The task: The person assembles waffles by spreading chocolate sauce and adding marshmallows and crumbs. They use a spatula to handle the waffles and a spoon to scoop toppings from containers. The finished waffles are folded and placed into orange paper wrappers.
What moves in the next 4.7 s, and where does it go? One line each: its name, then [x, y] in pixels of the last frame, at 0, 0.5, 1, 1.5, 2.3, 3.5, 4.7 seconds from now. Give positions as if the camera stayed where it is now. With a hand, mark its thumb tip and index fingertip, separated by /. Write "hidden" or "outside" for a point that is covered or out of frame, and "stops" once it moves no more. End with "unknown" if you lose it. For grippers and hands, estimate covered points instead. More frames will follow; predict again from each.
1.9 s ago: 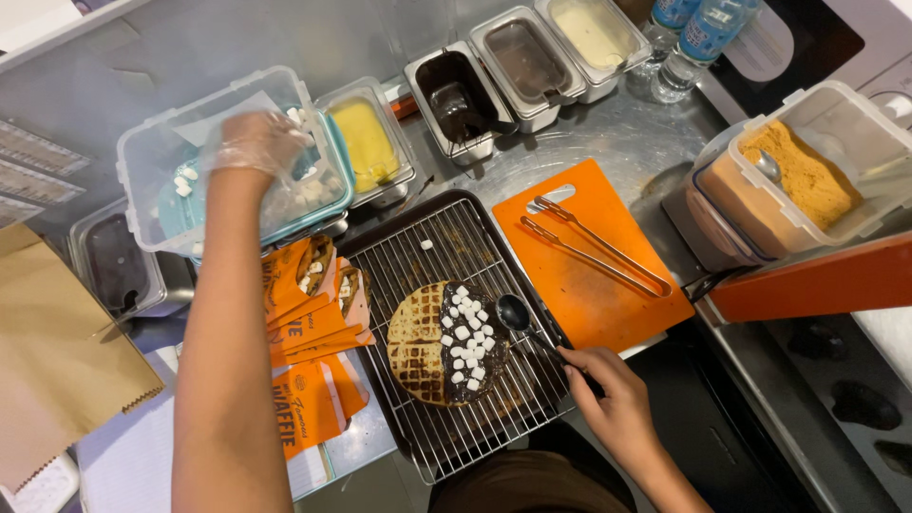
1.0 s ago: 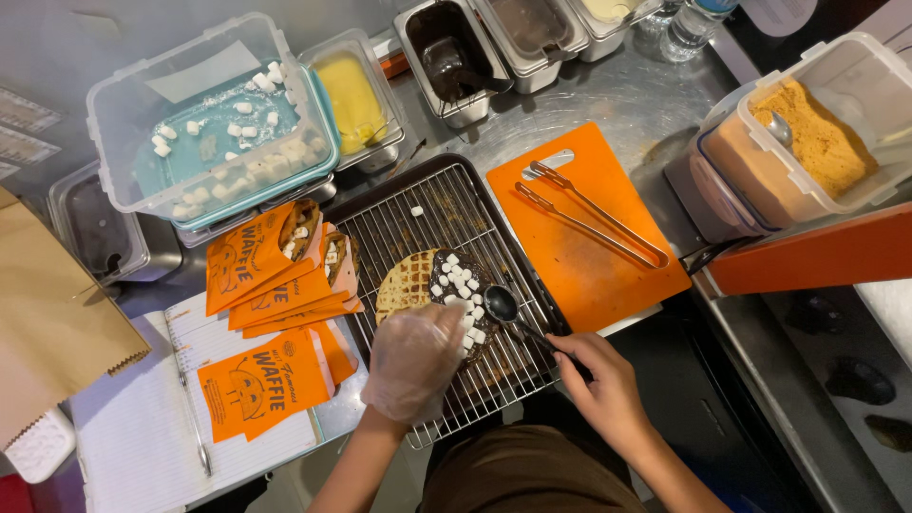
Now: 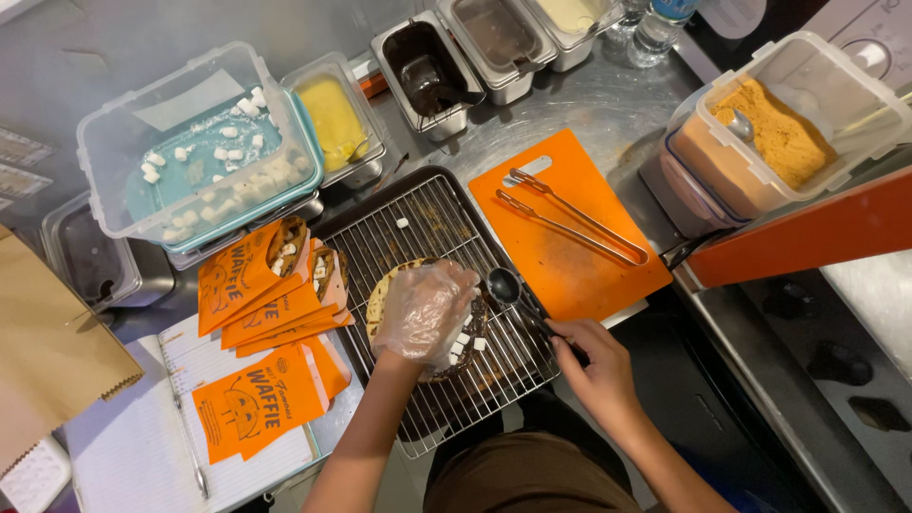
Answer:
black plastic spoon: [532, 312] [528, 310] [276, 137] [182, 154] stops
metal spoon: [741, 125] [741, 125] [741, 125] [741, 125] hidden hidden [503, 253]
left hand: [469, 286]/[470, 284] [441, 352]/[434, 337] [435, 354]/[417, 339] [391, 356]/[387, 345] [404, 346]/[406, 342] [392, 363]/[396, 353] [369, 321]/[371, 290]
right hand: [555, 342]/[549, 322] [550, 339]/[545, 319] [346, 149]/[325, 135] [469, 60]/[443, 55] [828, 148]/[837, 132] [834, 124]/[840, 96] [504, 270]/[505, 235]

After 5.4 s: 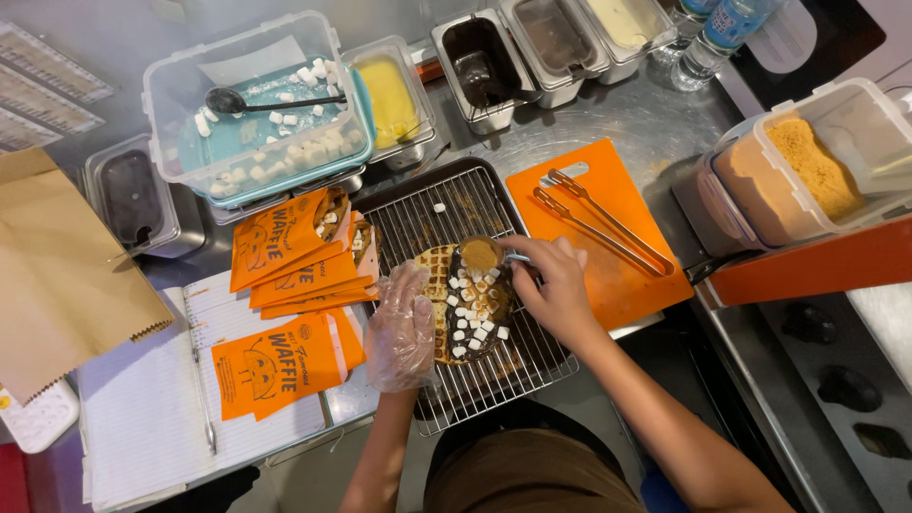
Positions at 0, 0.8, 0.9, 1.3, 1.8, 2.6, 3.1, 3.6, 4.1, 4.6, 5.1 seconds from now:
waffle: [456, 304] [456, 304] [456, 304] [456, 304] [456, 304] [456, 304] [456, 304] [456, 304] [459, 304] [478, 293] [492, 266]
metal spoon: [503, 258] [493, 234] [499, 230] [501, 292] [499, 313] [515, 317] [501, 316] [505, 292] [543, 293] [865, 124] [830, 145]
left hand: [425, 294]/[424, 272] [424, 292]/[422, 270] [424, 292]/[422, 270] [423, 291]/[421, 269] [423, 292]/[421, 269] [420, 293]/[421, 270] [420, 292]/[420, 273] [421, 295]/[419, 274] [445, 317]/[397, 303] [470, 302]/[456, 283] [514, 319]/[510, 276]
right hand: [515, 265]/[505, 242] [511, 243]/[493, 217] [512, 244]/[495, 216] [521, 305]/[500, 279] [519, 325]/[498, 297] [538, 334]/[519, 306] [523, 336]/[503, 306] [529, 312]/[513, 284] [554, 307]/[545, 283] [805, 170]/[815, 145] [846, 128]/[841, 121]

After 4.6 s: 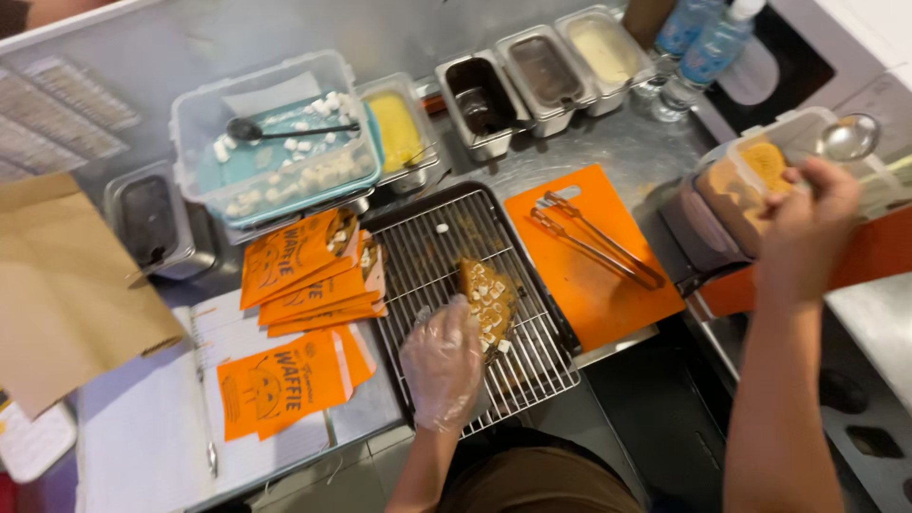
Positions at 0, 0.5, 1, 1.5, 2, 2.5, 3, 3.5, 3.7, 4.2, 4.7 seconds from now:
waffle: [483, 308] [492, 286] [490, 287] [482, 296] [477, 306] [473, 312] [459, 316] [441, 316] [405, 339] [451, 332] [406, 301]
metal spoon: [834, 151] [805, 171] [781, 188] [781, 188] [781, 188] hidden hidden hidden hidden hidden hidden
metal tongs: [597, 241] [597, 241] [598, 231] [576, 320] [528, 325] [529, 337] [518, 342] [500, 346] [468, 363] [497, 371] [507, 393]
orange paper wrapper: [281, 385] [281, 385] [281, 385] [281, 385] [281, 385] [281, 385] [281, 385] [273, 384] [322, 373] [375, 375] [425, 359]
left hand: [475, 320]/[462, 303] [518, 338]/[513, 296] [506, 341]/[510, 296] [486, 337]/[475, 289] [476, 362]/[455, 281] [403, 347]/[399, 326] [331, 359]/[305, 374] [314, 392]/[308, 389] [342, 371]/[340, 376] [424, 359]/[420, 351] [398, 369]/[381, 348]
right hand: [783, 193]/[790, 170] [816, 155]/[811, 149] [619, 275]/[617, 253] [608, 331]/[606, 338] [551, 333]/[549, 331] [553, 345]/[559, 356] [544, 350]/[541, 357] [526, 360]/[524, 364] [504, 375]/[502, 375] [526, 390]/[532, 392] [517, 407]/[518, 408]

